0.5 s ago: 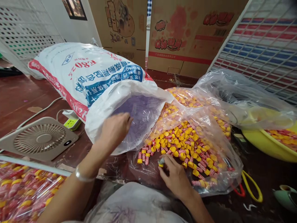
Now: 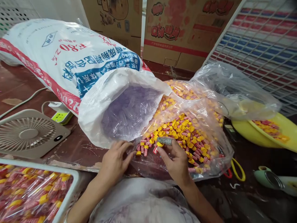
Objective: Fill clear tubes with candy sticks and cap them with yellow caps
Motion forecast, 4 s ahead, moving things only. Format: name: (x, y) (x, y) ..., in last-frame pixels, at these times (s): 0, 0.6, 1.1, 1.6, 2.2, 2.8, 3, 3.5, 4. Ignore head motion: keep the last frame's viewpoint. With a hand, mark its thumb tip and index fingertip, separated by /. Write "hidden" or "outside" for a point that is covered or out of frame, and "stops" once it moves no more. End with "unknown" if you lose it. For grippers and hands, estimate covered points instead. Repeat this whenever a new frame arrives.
candy stick with yellow cap: (158, 147) (147, 161) (129, 137) (136, 151) (138, 159) (133, 132) (135, 137) (137, 154) (138, 154)
candy stick with yellow cap: hidden hidden hidden (161, 146) (147, 157) (135, 128) (140, 136) (145, 151) (145, 151)
candy stick with yellow cap: hidden hidden hidden hidden hidden hidden (161, 144) (159, 147) (154, 153)
left hand: (135, 150)/(134, 146) (152, 168)/(148, 171) (122, 137)/(131, 131) (143, 149)/(147, 142) (152, 161)/(150, 163) (132, 133)/(132, 130) (136, 136)/(138, 130) (152, 160)/(149, 160) (154, 159)/(153, 159)
right hand: (158, 148)/(159, 143) (140, 174)/(144, 157) (162, 151)/(160, 149) (165, 147)/(166, 143) (139, 175)/(145, 154) (160, 148)/(163, 146) (161, 145)/(163, 145) (163, 148)/(162, 143) (154, 160)/(154, 149)

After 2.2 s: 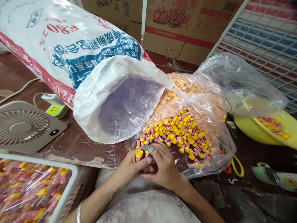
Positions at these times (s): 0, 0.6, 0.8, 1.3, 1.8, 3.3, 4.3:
candy stick with yellow cap: (139, 155) (133, 128) (135, 133) (137, 151) (138, 151) hidden hidden
candy stick with yellow cap: (148, 154) (135, 123) (140, 131) (146, 148) (146, 148) hidden hidden
candy stick with yellow cap: hidden hidden (162, 140) (161, 144) (155, 150) hidden hidden
left hand: (154, 158)/(151, 159) (132, 128)/(132, 126) (136, 132)/(138, 126) (153, 157)/(150, 156) (156, 156)/(154, 155) (99, 148)/(102, 143) (153, 155)/(153, 150)
right hand: (139, 172)/(146, 151) (161, 144)/(164, 142) (162, 141)/(163, 141) (165, 145)/(164, 140) (156, 158)/(156, 146) (150, 140)/(154, 139) (139, 167)/(146, 144)

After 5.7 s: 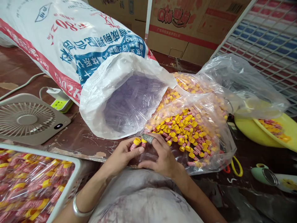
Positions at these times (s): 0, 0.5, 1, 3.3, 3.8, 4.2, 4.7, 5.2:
candy stick with yellow cap: (135, 144) (129, 141) hidden hidden hidden hidden hidden hidden
candy stick with yellow cap: (143, 144) (136, 140) (151, 158) hidden hidden hidden hidden hidden
candy stick with yellow cap: hidden hidden hidden hidden (164, 139) (149, 143) (147, 147) (134, 142)
left hand: (147, 148)/(147, 146) (143, 147)/(144, 145) (144, 153)/(147, 155) (110, 138)/(116, 134) (136, 126)/(141, 122) (151, 153)/(148, 141) (154, 151)/(149, 141) (128, 127)/(136, 124)
right hand: (139, 157)/(144, 139) (172, 142)/(175, 133) (168, 146)/(168, 143) (145, 145)/(142, 147) (163, 145)/(165, 137) (156, 143)/(154, 139) (136, 165)/(142, 145) (145, 142)/(146, 140)

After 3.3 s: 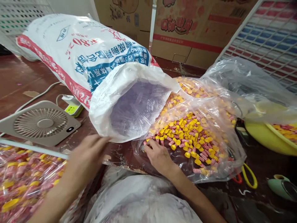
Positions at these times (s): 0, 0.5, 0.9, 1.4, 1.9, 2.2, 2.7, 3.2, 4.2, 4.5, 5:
candy stick with yellow cap: hidden (167, 144) (152, 147) (150, 151) (138, 145) (131, 142) (140, 152) (141, 151) (145, 149) (145, 150) (142, 149)
candy stick with yellow cap: hidden hidden hidden hidden hidden (157, 142) (150, 149) (147, 125) (155, 148) (152, 151) (149, 125)
left hand: (115, 141)/(121, 138) (140, 131)/(145, 126) (154, 158)/(151, 145) (157, 155)/(153, 145) (132, 131)/(140, 128) (143, 141)/(143, 137) (154, 153)/(150, 158) (144, 124)/(148, 123) (159, 157)/(155, 156) (162, 161)/(161, 153) (146, 129)/(144, 129)
right hand: (149, 149)/(145, 151) (166, 149)/(169, 141) (159, 147)/(157, 144) (140, 169)/(146, 149) (149, 146)/(150, 144) (153, 144)/(156, 144) (143, 167)/(149, 147) (168, 142)/(168, 142) (146, 166)/(155, 141) (144, 173)/(153, 145) (158, 147)/(161, 145)

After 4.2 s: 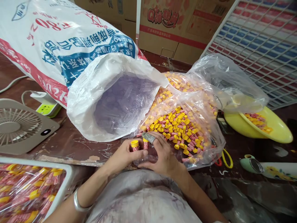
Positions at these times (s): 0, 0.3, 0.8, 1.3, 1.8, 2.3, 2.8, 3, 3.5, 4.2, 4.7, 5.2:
candy stick with yellow cap: (135, 146) (136, 147) (132, 146) (128, 146) (129, 147) hidden hidden hidden hidden hidden hidden hidden
candy stick with yellow cap: (146, 144) (143, 146) (139, 121) (137, 146) (138, 147) hidden hidden hidden hidden hidden hidden hidden
candy stick with yellow cap: hidden hidden (151, 140) (153, 133) (146, 147) outside hidden hidden hidden hidden hidden hidden
candy stick with yellow cap: hidden hidden hidden hidden hidden hidden hidden hidden hidden (164, 139) (159, 146) (150, 150)
left hand: (150, 152)/(146, 151) (153, 155)/(152, 148) (136, 125)/(134, 126) (143, 155)/(133, 154) (143, 158)/(145, 152) outside unknown
right hand: (138, 163)/(145, 137) (136, 170)/(143, 141) (149, 142)/(152, 140) (154, 137)/(153, 133) (135, 163)/(144, 140) unknown

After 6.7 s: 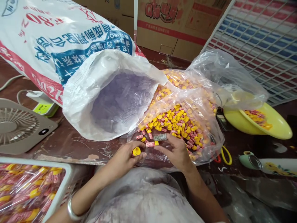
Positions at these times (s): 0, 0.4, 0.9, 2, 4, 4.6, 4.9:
candy stick with yellow cap: (136, 152) (135, 149) (129, 123) (132, 153) hidden hidden hidden
candy stick with yellow cap: (152, 144) (146, 145) (132, 119) (142, 149) hidden hidden hidden
candy stick with yellow cap: hidden hidden hidden hidden hidden (149, 138) (140, 144)
clear plastic tube: hidden hidden hidden hidden hidden (132, 133) (138, 151)
left hand: (146, 153)/(147, 150) (150, 150)/(149, 151) (129, 126)/(131, 123) (143, 147)/(150, 143) (99, 144)/(103, 139) (131, 137)/(133, 132) (142, 147)/(143, 147)
right hand: (155, 145)/(159, 144) (141, 164)/(143, 142) (154, 141)/(158, 135) (155, 148)/(144, 136) (161, 132)/(157, 131) (157, 136)/(156, 133) (140, 150)/(139, 139)

